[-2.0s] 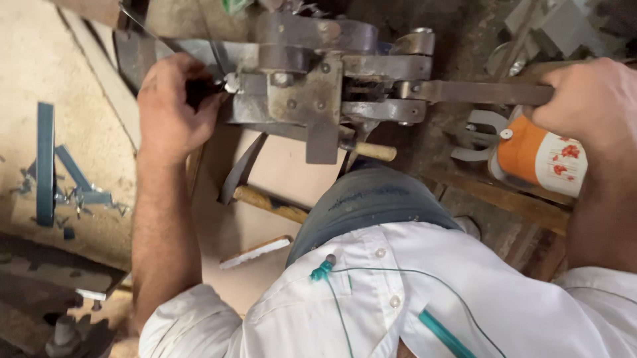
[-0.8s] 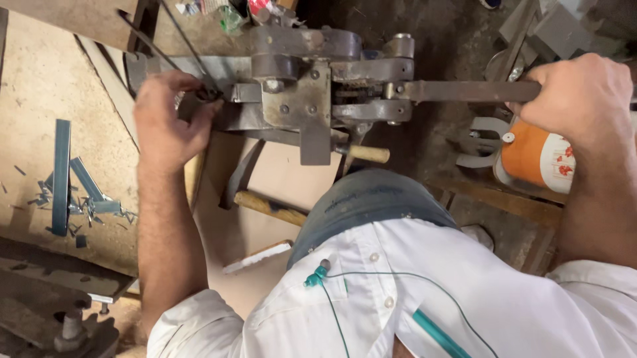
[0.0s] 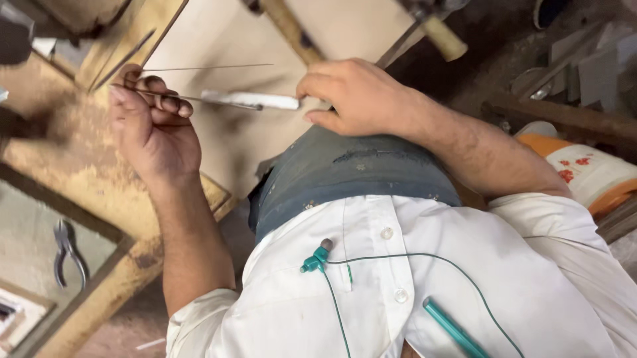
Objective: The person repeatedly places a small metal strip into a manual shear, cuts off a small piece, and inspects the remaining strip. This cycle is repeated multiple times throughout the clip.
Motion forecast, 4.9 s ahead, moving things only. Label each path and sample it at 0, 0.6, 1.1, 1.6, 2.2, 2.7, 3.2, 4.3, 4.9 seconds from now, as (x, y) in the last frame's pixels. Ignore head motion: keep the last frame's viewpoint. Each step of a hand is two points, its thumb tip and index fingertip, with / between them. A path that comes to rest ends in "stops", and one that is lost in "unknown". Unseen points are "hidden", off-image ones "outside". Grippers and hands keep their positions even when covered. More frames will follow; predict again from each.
bent dark steel strip: (184, 85) (201, 88) (203, 72) (221, 46) (226, 44) (220, 49) (182, 57) hidden outside
long steel machine lever: hidden hidden hidden hidden hidden hidden hidden outside (631, 15)
white-topped wooden template: (251, 99) (230, 69) (203, 62) (209, 62) (218, 61) (208, 63) (229, 45) (247, 15) (247, 15)
left hand: (112, 92)/(134, 71) (140, 87)/(157, 84) (157, 52)/(172, 56) (217, 68)/(190, 48) (205, 56)/(200, 42) (187, 48)/(199, 47) (151, 46)/(154, 45) outside outside
right hand: (308, 122)/(303, 99) (250, 95)/(254, 76) (243, 106)/(239, 74) (258, 98)/(255, 76) (259, 102)/(258, 77) (254, 107)/(255, 81) (271, 83)/(269, 62) (633, 1)/outside (606, 46)/(628, 43)

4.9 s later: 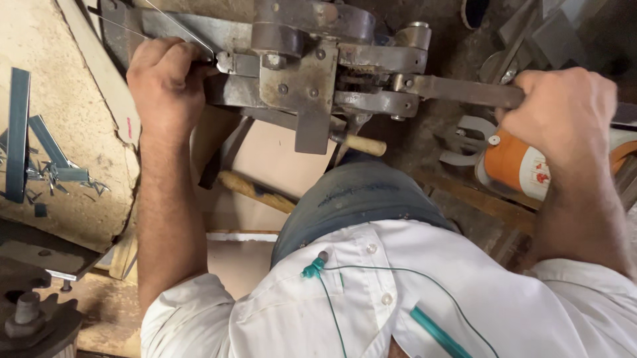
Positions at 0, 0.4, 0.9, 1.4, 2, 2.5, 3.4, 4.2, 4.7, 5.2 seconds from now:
bent dark steel strip: (179, 30) (181, 28) (195, 30) (195, 21) (184, 22) (184, 187) (220, 208) (235, 198) (231, 213) (218, 230)
long steel machine lever: (503, 95) (501, 92) (501, 103) (503, 90) (501, 87) (506, 63) stops
white-topped wooden template: (242, 236) (242, 236) (242, 236) (242, 236) (242, 236) (242, 236) (220, 231) (234, 217) (225, 213) (246, 189)
left hand: (199, 67)/(195, 58) (207, 71)/(200, 61) (216, 69)/(207, 58) (223, 82)/(202, 64) (215, 81)/(198, 62) (216, 220)/(195, 210) (184, 240)/(201, 237) (202, 226)/(215, 228) (190, 215)/(207, 211) (166, 213)/(189, 210)
right hand: (503, 114)/(517, 103) (500, 105)/(516, 90) (497, 109)/(512, 90) (506, 110)/(520, 92) (497, 104)/(516, 87) (303, 209)/(290, 188) (251, 212)/(232, 212) (254, 206)/(242, 206) (250, 219)/(237, 206) (257, 204)/(246, 185)

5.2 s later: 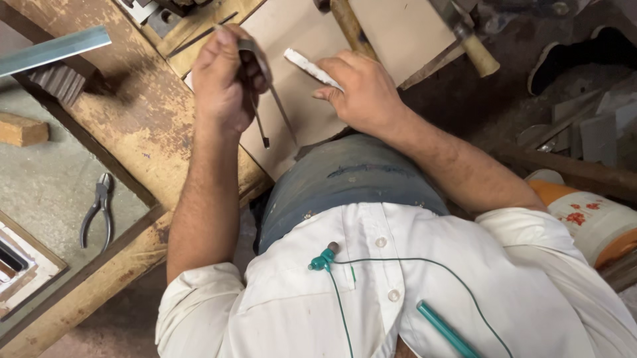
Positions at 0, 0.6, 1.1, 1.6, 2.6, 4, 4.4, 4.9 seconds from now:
bent dark steel strip: (264, 92) (360, 45) outside outside outside outside (233, 98) (275, 89)
left hand: (223, 30)/(245, 48) (383, 43)/(373, 5) outside outside outside outside (240, 85)/(219, 69) (264, 87)/(259, 82)
right hand: (315, 93)/(317, 65) (381, 55)/(374, 52) (608, 117)/outside outside outside (632, 107)/outside (385, 101)/(392, 90) (339, 113)/(338, 96)

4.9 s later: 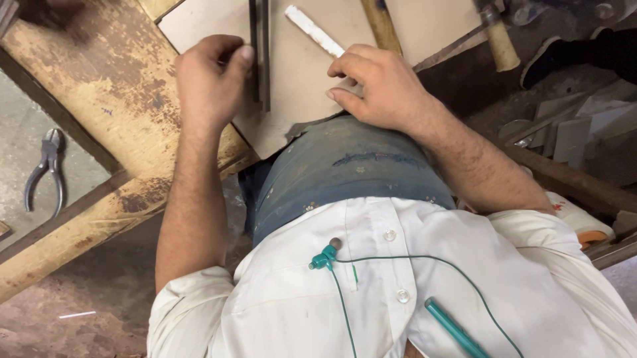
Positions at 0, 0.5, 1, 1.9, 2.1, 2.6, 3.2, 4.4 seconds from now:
bent dark steel strip: (260, 52) (273, 37) (260, 19) (264, 51) (273, 48) (278, 54) (296, 53) (283, 24)
white-topped wooden template: (318, 35) (318, 35) (318, 35) (318, 35) outside (334, 23) (302, 54) (308, 59)
left hand: (247, 49)/(241, 41) (264, 39)/(245, 32) (270, 41)/(249, 9) (261, 69)/(254, 65) (235, 67)/(216, 58) (248, 63)/(237, 28) (271, 66)/(261, 48) (229, 37)/(241, 35)
right hand: (331, 96)/(333, 75) (274, 86)/(283, 25) (274, 83)/(279, 40) (296, 89)/(295, 56) (303, 76)/(310, 44) (351, 66)/(362, 36) (341, 73)/(341, 53) (351, 62)/(351, 49)

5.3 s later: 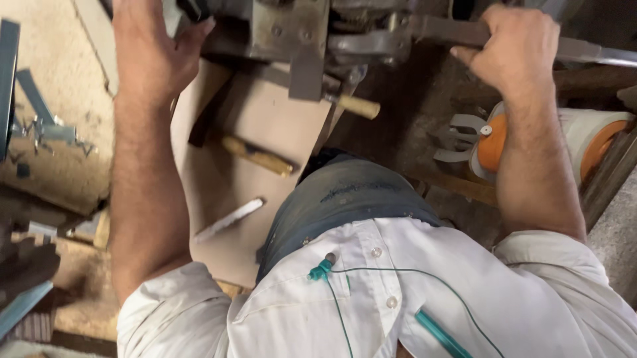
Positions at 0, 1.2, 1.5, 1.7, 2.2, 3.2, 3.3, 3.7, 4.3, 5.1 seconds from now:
bent dark steel strip: hidden outside outside outside outside (188, 168) (198, 167) (213, 163) (239, 150) (262, 131)
long steel machine lever: (493, 36) (511, 46) (517, 44) (516, 47) (520, 51) hidden hidden hidden hidden hidden
white-topped wooden template: (229, 220) (229, 220) (229, 220) (229, 220) (229, 220) (235, 182) (221, 175) (220, 171) (239, 172) (274, 137)
right hand: (457, 49)/(481, 31) (501, 60)/(516, 44) (506, 57)/(518, 43) (509, 59)/(516, 44) (487, 66)/(511, 48) (263, 170)/(251, 159) (252, 165)/(242, 151) (246, 155)/(239, 147) (256, 148)/(245, 143) (263, 136)/(262, 116)

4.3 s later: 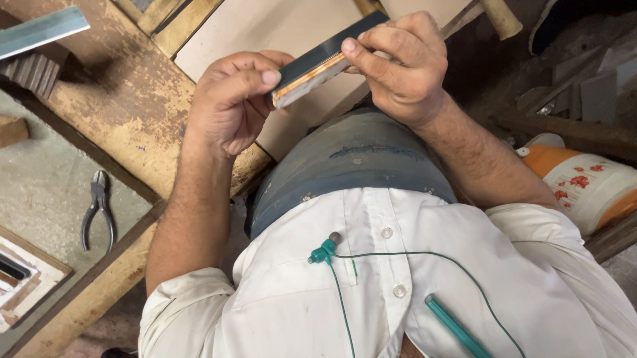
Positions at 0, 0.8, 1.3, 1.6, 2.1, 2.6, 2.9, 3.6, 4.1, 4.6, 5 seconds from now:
bent dark steel strip: (323, 52) (361, 44) (344, 57) (332, 70) (323, 84) (307, 51) outside outside outside outside outside
white-topped wooden template: (317, 80) (383, 62) (361, 66) (347, 77) (333, 83) (348, 85) (329, 62) (283, 72) stops
left hand: (274, 74)/(283, 70) (353, 100)/(355, 69) (333, 80)/(337, 59) (311, 85)/(325, 78) (311, 98)/(318, 89) (283, 82)/(279, 79) (236, 0)/outside outside outside outside outside
right hand: (343, 61)/(340, 47) (369, 53)/(383, 26) (363, 66)/(359, 50) (355, 72)/(343, 64) (348, 78)/(333, 78) (345, 103)/(342, 72) (303, 104)/(300, 76) (634, 42)/outside outside outside outside

